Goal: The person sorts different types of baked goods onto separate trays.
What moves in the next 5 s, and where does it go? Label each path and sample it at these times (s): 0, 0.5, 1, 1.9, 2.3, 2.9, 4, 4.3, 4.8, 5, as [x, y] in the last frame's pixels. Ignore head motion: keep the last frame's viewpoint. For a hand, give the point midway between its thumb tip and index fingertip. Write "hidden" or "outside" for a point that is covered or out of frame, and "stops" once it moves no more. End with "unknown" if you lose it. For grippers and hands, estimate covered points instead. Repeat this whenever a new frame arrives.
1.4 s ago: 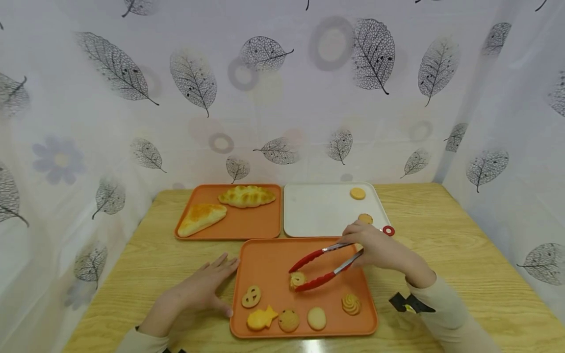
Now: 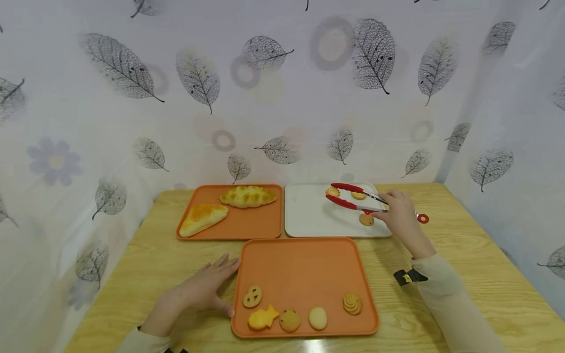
red-tipped metal tongs: [368, 202] [368, 198] [368, 199] [376, 213] [385, 228] [395, 260] [394, 288] [392, 284] [394, 261] [392, 248]
brown swirl cookie: [352, 304] [352, 304] [352, 304] [352, 304] [352, 304] [352, 304] [349, 300] [348, 295] [351, 270] [350, 254]
right hand: [376, 206] [376, 201] [375, 202] [383, 217] [392, 233] [403, 262] [400, 289] [401, 286] [403, 264] [401, 250]

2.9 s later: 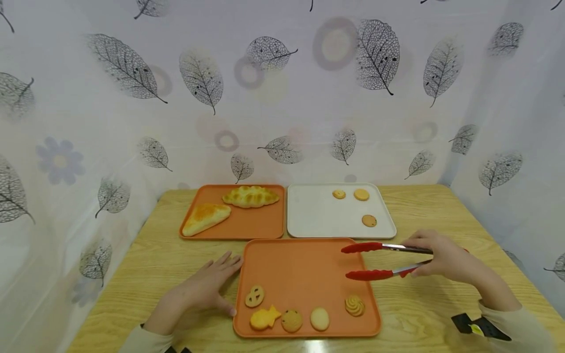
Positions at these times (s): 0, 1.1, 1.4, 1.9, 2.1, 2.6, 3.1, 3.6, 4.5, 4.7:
red-tipped metal tongs: [398, 259] [397, 287] [395, 283] [396, 260] [395, 247] [387, 227] [381, 219] [380, 218] [379, 247] [378, 257]
brown swirl cookie: [354, 305] [352, 299] [351, 294] [354, 269] [353, 254] [348, 231] [346, 221] stops
right hand: [405, 261] [403, 288] [403, 284] [406, 263] [404, 249] [396, 230] [390, 222] [389, 221] [388, 250] [386, 259]

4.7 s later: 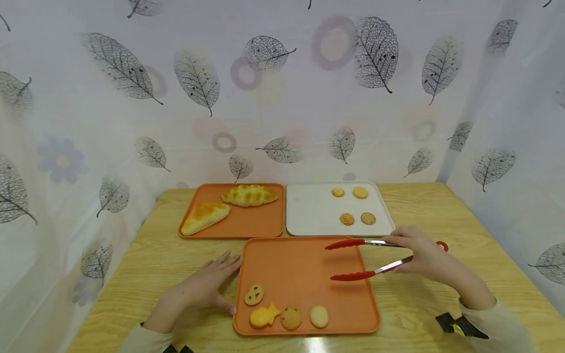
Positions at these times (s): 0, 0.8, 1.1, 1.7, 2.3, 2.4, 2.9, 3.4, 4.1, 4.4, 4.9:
red-tipped metal tongs: [380, 256] [368, 287] [363, 290] [356, 286] [351, 281] [351, 279] [357, 261] [363, 240] [364, 210] [358, 201] [350, 192]
pale plain round cookie: [319, 316] [319, 316] [319, 316] [313, 308] [311, 299] [311, 297] [314, 276] [319, 250] [320, 213] [319, 201] [315, 192]
right hand: [388, 258] [375, 285] [368, 290] [361, 285] [359, 280] [359, 279] [365, 261] [373, 240] [374, 212] [368, 203] [357, 194]

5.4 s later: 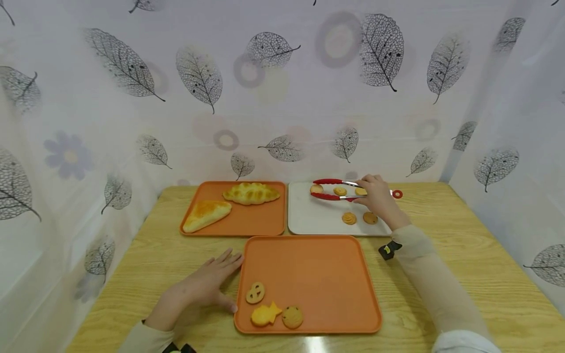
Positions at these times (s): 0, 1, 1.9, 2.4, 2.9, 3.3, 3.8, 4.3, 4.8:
red-tipped metal tongs: [349, 191] [350, 194] [345, 224] [343, 248] [342, 271] [336, 284] [331, 288] [334, 284] [344, 266]
round chocolate chip cookie: [292, 317] [292, 317] [292, 317] [292, 317] [292, 317] [292, 317] [296, 323] [298, 317] [304, 291]
right hand: [355, 192] [356, 196] [352, 227] [351, 247] [348, 268] [342, 281] [339, 286] [343, 279] [353, 265]

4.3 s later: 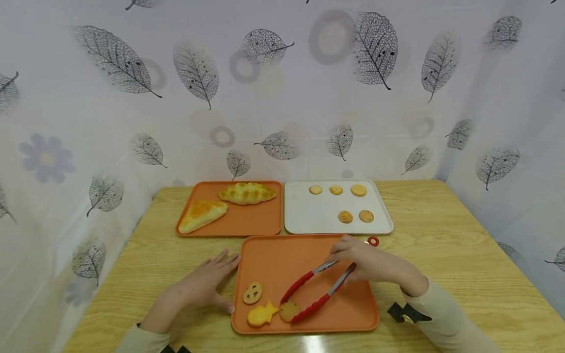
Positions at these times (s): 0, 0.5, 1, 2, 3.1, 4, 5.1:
red-tipped metal tongs: [326, 279] [336, 262] [350, 239] [359, 218] [351, 221] [310, 263] [297, 266]
round chocolate chip cookie: [290, 311] [296, 286] [308, 250] [321, 217] stops
oval cookie with dark face marks: [252, 292] [252, 292] [252, 292] [252, 292] [252, 292] [252, 292] [252, 280]
right hand: [335, 275] [344, 261] [360, 237] [367, 221] [358, 224] [321, 257] [305, 264]

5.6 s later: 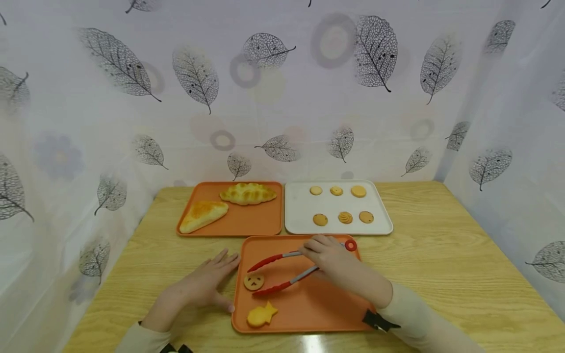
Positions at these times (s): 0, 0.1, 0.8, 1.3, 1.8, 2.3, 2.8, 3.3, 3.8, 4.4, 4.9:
red-tipped metal tongs: [298, 266] [297, 266] [298, 258] [303, 248] [302, 251] [297, 250] [302, 242] [315, 218] [320, 195] stops
oval cookie with dark face marks: [254, 281] [254, 281] [253, 271] [256, 258] [256, 258] [257, 258] [262, 250] [275, 218] [284, 192] [294, 186] [297, 191]
right hand: [304, 265] [303, 265] [307, 259] [312, 252] [309, 254] [304, 255] [310, 245] [323, 222] [329, 200] stops

